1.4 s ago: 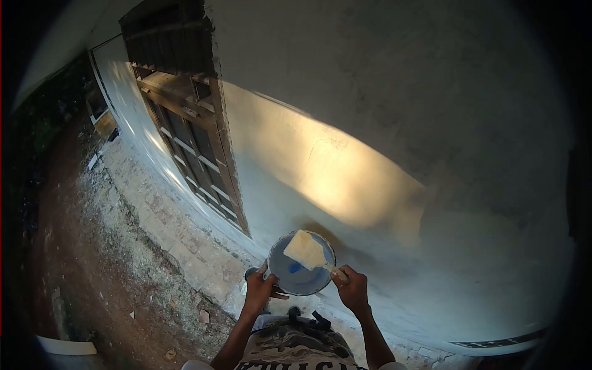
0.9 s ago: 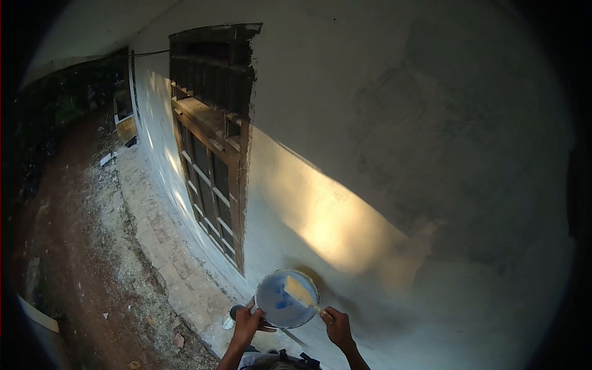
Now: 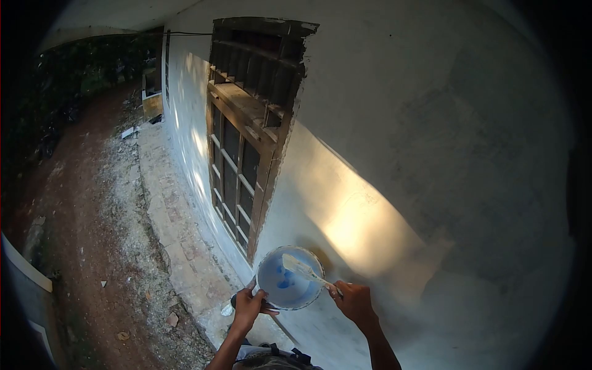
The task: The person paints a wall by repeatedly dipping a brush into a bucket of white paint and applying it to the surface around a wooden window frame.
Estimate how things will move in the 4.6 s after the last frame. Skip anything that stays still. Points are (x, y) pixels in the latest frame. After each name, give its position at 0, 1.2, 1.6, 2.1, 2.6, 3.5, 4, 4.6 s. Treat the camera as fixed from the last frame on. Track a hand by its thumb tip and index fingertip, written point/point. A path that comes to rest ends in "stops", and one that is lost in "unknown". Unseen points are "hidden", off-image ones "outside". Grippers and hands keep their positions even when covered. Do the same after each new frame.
blue plastic paint bucket: (290, 277) (278, 246) (271, 249) (268, 250) (267, 253) (260, 255) (256, 255) (261, 257)
wide paintbrush: (304, 271) (335, 121) (366, 107) (333, 99) (328, 113) (371, 150) (350, 102) (406, 124)
left hand: (264, 293)/(263, 280) (249, 258)/(254, 250) (245, 260)/(249, 256) (243, 260)/(247, 254) (241, 263)/(247, 258) (235, 263)/(240, 262) stops
right hand: (328, 290)/(338, 292) (364, 130)/(371, 154) (393, 115)/(399, 141) (355, 113)/(365, 134) (349, 129)/(361, 150) (391, 170)/(393, 189) (375, 116)/(383, 134) (435, 147)/(438, 166)

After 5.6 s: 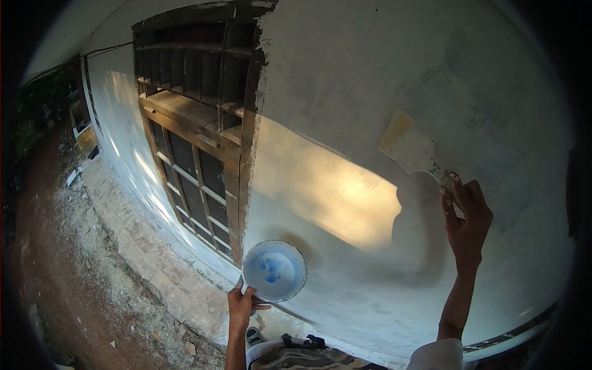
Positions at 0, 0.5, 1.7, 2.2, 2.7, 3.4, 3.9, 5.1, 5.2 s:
blue plastic paint bucket: (274, 271) (276, 271) (273, 279) (277, 275) (281, 273) (288, 271) stops
wide paintbrush: (418, 155) (411, 165) (267, 278) (278, 270) (312, 234) (417, 31) (394, 17) (409, 9) (380, 4)
left hand: (254, 290)/(253, 280) (254, 289)/(256, 281) (252, 296)/(247, 283) (255, 290)/(253, 282) (259, 290)/(255, 275) (266, 288)/(263, 273) stops
right hand: (446, 190)/(450, 173) (439, 203)/(443, 183) (284, 288)/(286, 277) (299, 284)/(302, 274) (345, 250)/(343, 245) (456, 40)/(459, 76) (444, 29)/(444, 67) (456, 21)/(457, 61) (423, 7)/(429, 44)

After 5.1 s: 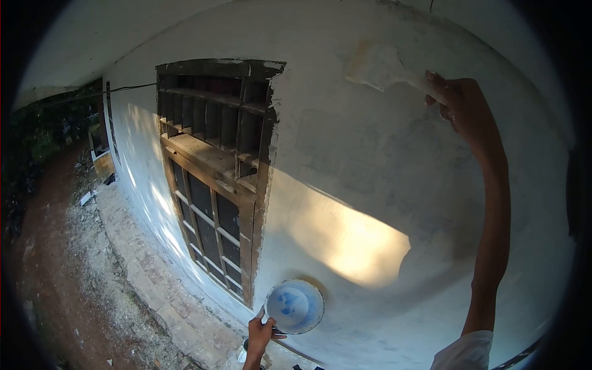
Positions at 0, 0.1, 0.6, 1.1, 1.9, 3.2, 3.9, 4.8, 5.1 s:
wide paintbrush: (389, 69) (365, 68) (399, 67) (390, 76) (441, 88) (419, 212) (288, 319) (303, 290) (340, 236)
right hand: (429, 72)/(434, 109) (401, 65)/(409, 98) (449, 82)/(447, 79) (430, 102)/(426, 86) (477, 117)/(476, 100) (451, 239)/(453, 216) (300, 327)/(297, 320) (328, 303)/(327, 293) (374, 252)/(373, 240)

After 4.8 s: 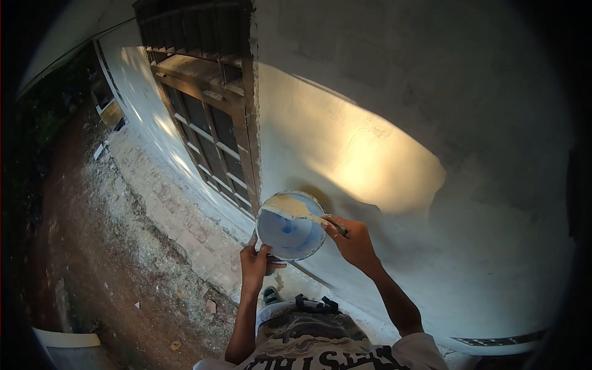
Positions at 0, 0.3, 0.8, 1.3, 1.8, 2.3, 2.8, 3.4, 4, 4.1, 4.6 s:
blue plastic paint bucket: (291, 226) (296, 224) (296, 225) (294, 225) (295, 228) (296, 230) (297, 230) (297, 232) (291, 235) (289, 236) (287, 242)
wide paintbrush: (297, 210) (335, 138) outside outside outside (456, 7) (467, 18) (458, 32) (333, 217) (302, 236) (279, 253)
left hand: (268, 247)/(267, 235) (272, 244)/(268, 229) (271, 246)/(270, 231) (269, 246)/(270, 233) (270, 247)/(269, 233) (271, 249)/(269, 234) (272, 249)/(270, 233) (273, 250)/(271, 234) (265, 252)/(264, 241) (263, 254)/(262, 242) (264, 260)/(262, 249)
right hand: (325, 228)/(326, 215) (383, 166)/(382, 150) outside unknown

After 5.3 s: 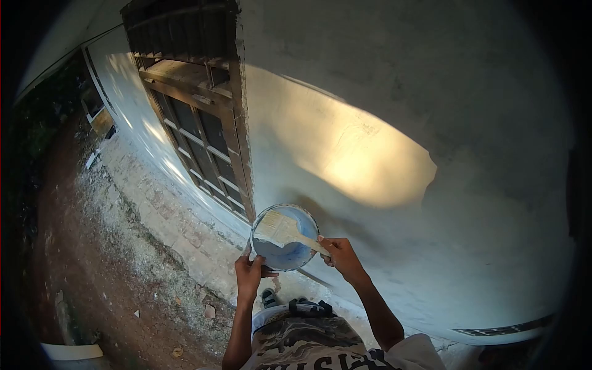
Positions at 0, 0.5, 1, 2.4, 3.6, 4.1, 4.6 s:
wide paintbrush: (289, 232) (353, 153) (406, 74) (442, 143) outside outside outside
right hand: (320, 237)/(312, 252) (386, 193)/(394, 211) (450, 110)/(445, 161) (471, 191)/(465, 194) outside outside/(414, 0) outside/(439, 11)

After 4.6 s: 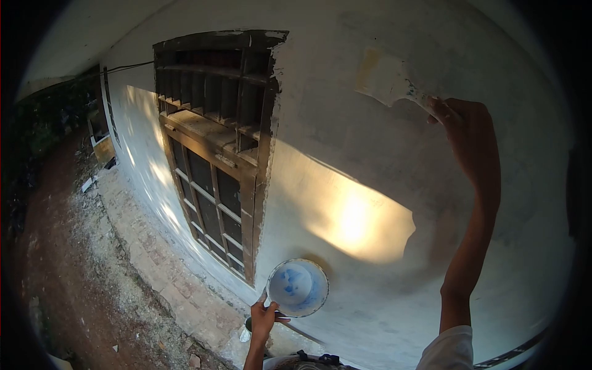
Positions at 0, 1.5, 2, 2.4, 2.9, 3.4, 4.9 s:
blue plastic paint bucket: (298, 288) (282, 294) (280, 289) (282, 287) (285, 281) (290, 281) (290, 282)
wide paintbrush: (395, 83) (274, 305) (274, 287) (286, 279) (306, 260) (352, 108) (442, 7)
left hand: (276, 305)/(273, 291) (265, 311)/(264, 309) (262, 305)/(261, 304) (265, 305)/(259, 296) (267, 300)/(262, 289) (272, 300)/(266, 287) (272, 302)/(267, 290)
right hand: (431, 101)/(434, 119) (282, 307)/(289, 308) (291, 298)/(289, 306) (309, 292)/(303, 303) (327, 277)/(328, 272) (390, 139)/(390, 133) (476, 21)/(484, 53)

